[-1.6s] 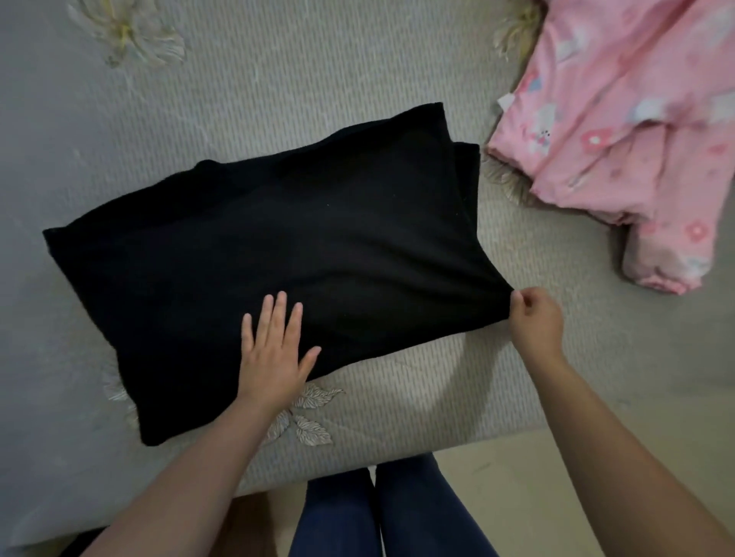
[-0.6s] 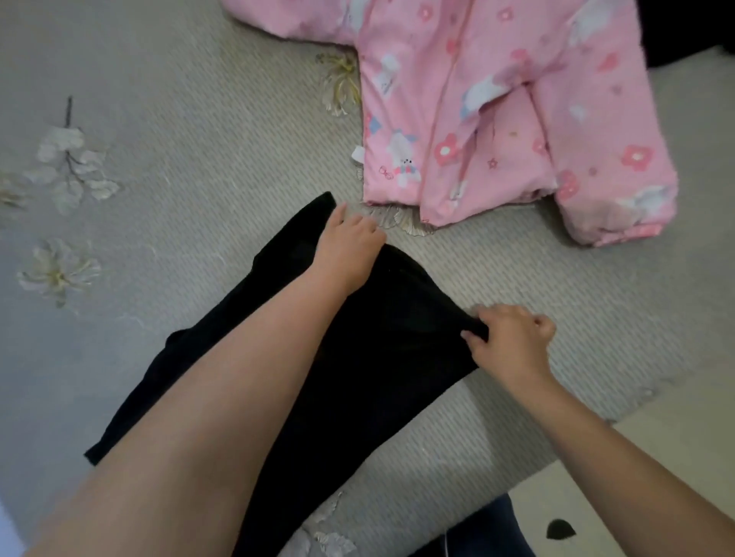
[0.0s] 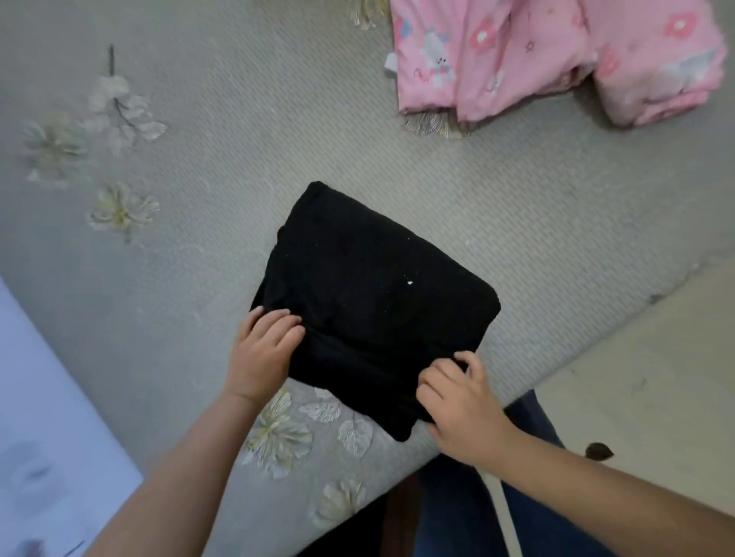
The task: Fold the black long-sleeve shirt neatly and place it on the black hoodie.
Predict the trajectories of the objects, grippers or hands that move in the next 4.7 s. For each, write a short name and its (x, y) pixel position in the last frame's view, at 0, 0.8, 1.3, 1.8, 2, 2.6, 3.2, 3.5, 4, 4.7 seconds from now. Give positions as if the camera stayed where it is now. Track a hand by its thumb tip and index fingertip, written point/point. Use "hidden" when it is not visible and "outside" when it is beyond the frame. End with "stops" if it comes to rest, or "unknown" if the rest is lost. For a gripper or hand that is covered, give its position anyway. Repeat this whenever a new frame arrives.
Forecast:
black long-sleeve shirt: (377, 301) (366, 276) (500, 265) outside hidden hidden hidden hidden hidden outside
left hand: (284, 336)/(293, 337) (306, 404)/(307, 358) (456, 316)/(497, 271) unknown
right hand: (438, 428)/(431, 413) (391, 417)/(388, 392) outside/(696, 372) unknown

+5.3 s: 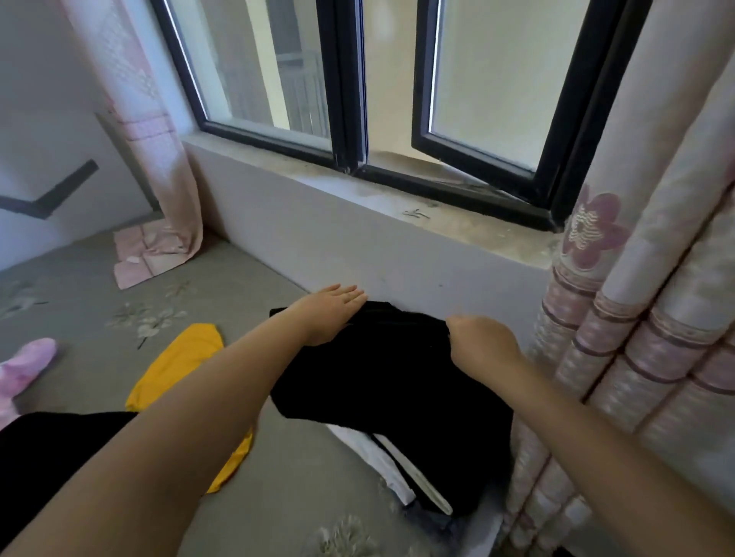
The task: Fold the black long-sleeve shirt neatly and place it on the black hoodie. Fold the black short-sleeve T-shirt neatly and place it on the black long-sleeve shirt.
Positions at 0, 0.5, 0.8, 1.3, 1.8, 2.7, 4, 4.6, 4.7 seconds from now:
black long-sleeve shirt: (373, 373) (403, 340) (368, 400) stops
black printed short-sleeve T-shirt: (46, 454) (46, 454) (46, 454) (46, 454) (100, 466) outside outside outside outside
left hand: (351, 310)/(368, 283) (360, 392)/(368, 365) (348, 425)/(345, 396) outside outside outside outside (295, 495)/(298, 468) (298, 487)/(300, 466)
right hand: (457, 332)/(460, 341) (401, 422)/(405, 388) (401, 445)/(404, 417) outside/(197, 524) (147, 515)/(151, 503) outside outside (397, 552)/(408, 541) (401, 551)/(409, 549)

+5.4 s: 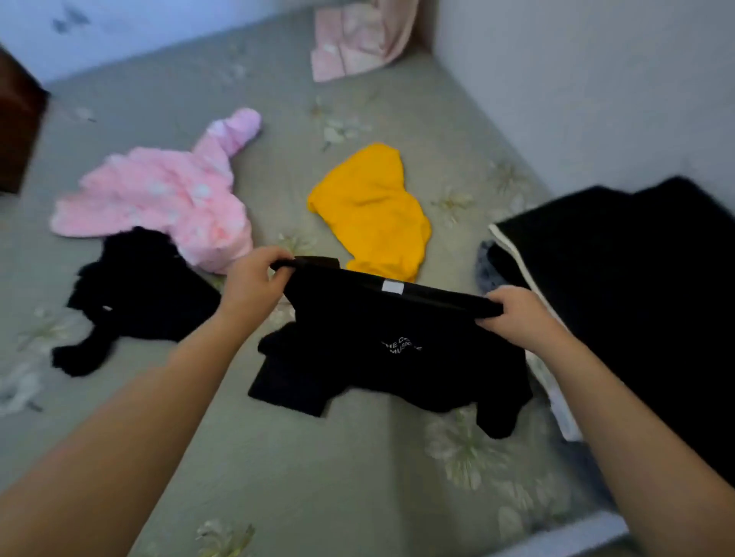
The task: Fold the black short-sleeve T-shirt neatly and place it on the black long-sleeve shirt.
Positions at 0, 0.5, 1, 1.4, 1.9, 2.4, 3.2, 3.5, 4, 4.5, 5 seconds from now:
black printed short-sleeve T-shirt: (385, 350) outside hidden outside (234, 454) (264, 441) (271, 428) (250, 414) (256, 431) (239, 432) (246, 437)
left hand: (285, 265)/(292, 258) outside unknown
right hand: (474, 320)/(484, 322) (300, 60)/(300, 61) unknown

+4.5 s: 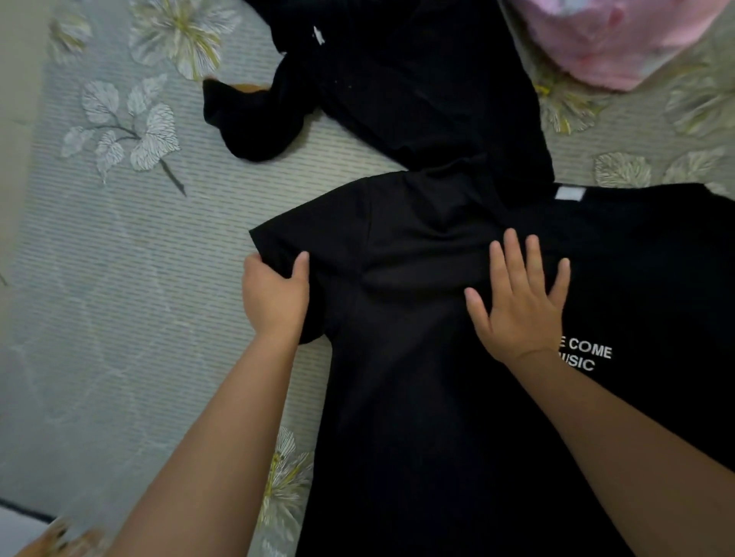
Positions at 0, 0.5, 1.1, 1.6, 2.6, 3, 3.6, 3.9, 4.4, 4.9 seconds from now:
black printed short-sleeve T-shirt: (505, 431) (506, 436) (525, 451) (511, 429) (532, 456) (533, 443) (537, 424) (520, 433) (529, 422) (533, 414)
left hand: (292, 248)/(267, 255) (423, 310)/(415, 273) (413, 352)/(391, 307) (590, 369)/(540, 307) (639, 392)/(546, 309) (725, 231)/(690, 192) outside (734, 302)/(733, 275) outside (721, 198)/(694, 175)
right hand: (467, 288)/(495, 250) (486, 283)/(496, 243) outside outside (725, 449)/(724, 407) (723, 405)/outside (712, 403)/outside (716, 413)/outside outside outside

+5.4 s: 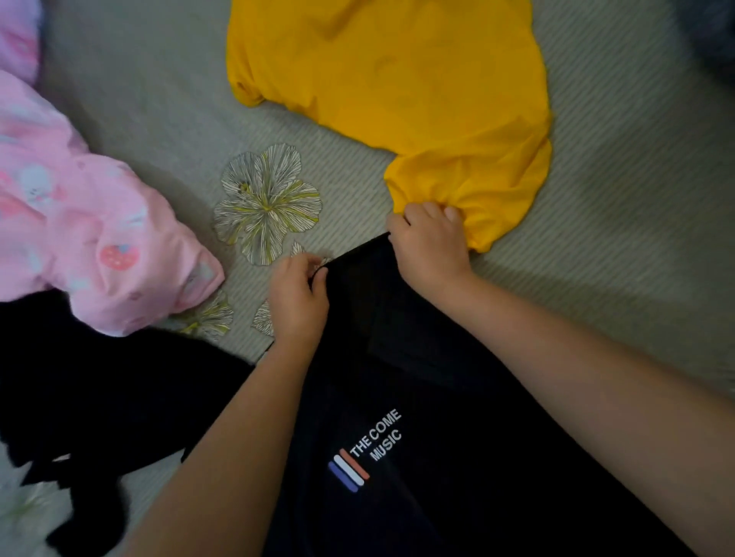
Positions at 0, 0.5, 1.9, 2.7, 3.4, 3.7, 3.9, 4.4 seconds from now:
black printed short-sleeve T-shirt: (431, 482) (433, 513) (432, 516) outside outside outside outside outside
left hand: (317, 266)/(314, 263) (306, 255)/(290, 248) outside outside outside outside outside outside
right hand: (402, 228)/(395, 223) (442, 371)/(449, 328) outside outside outside outside outside outside

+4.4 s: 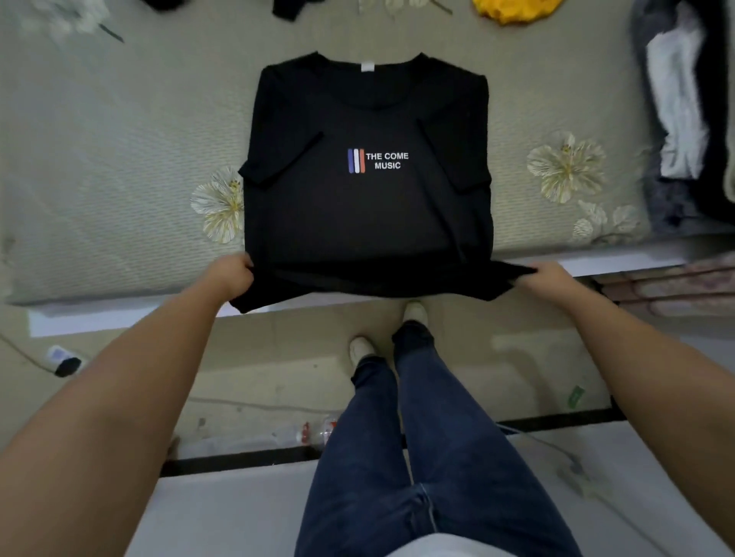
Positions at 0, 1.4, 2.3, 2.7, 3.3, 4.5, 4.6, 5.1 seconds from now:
black printed short-sleeve T-shirt: (370, 201) (381, 145) (377, 146) (415, 163) (349, 112) (315, 129) stops
left hand: (241, 273)/(248, 269) (253, 73)/(241, 79) (371, 162)/(374, 138) (484, 113)/(511, 104) (343, 49)/(350, 50) (250, 88)/(272, 89) (252, 87)/(273, 84) (260, 116)/(286, 111)
right hand: (510, 282)/(506, 278) (500, 78)/(516, 80) (478, 202)/(490, 204) (478, 194)/(481, 197) (333, 165)/(331, 162) (247, 217)/(254, 199) (247, 217)/(255, 200) (252, 191)/(276, 179)

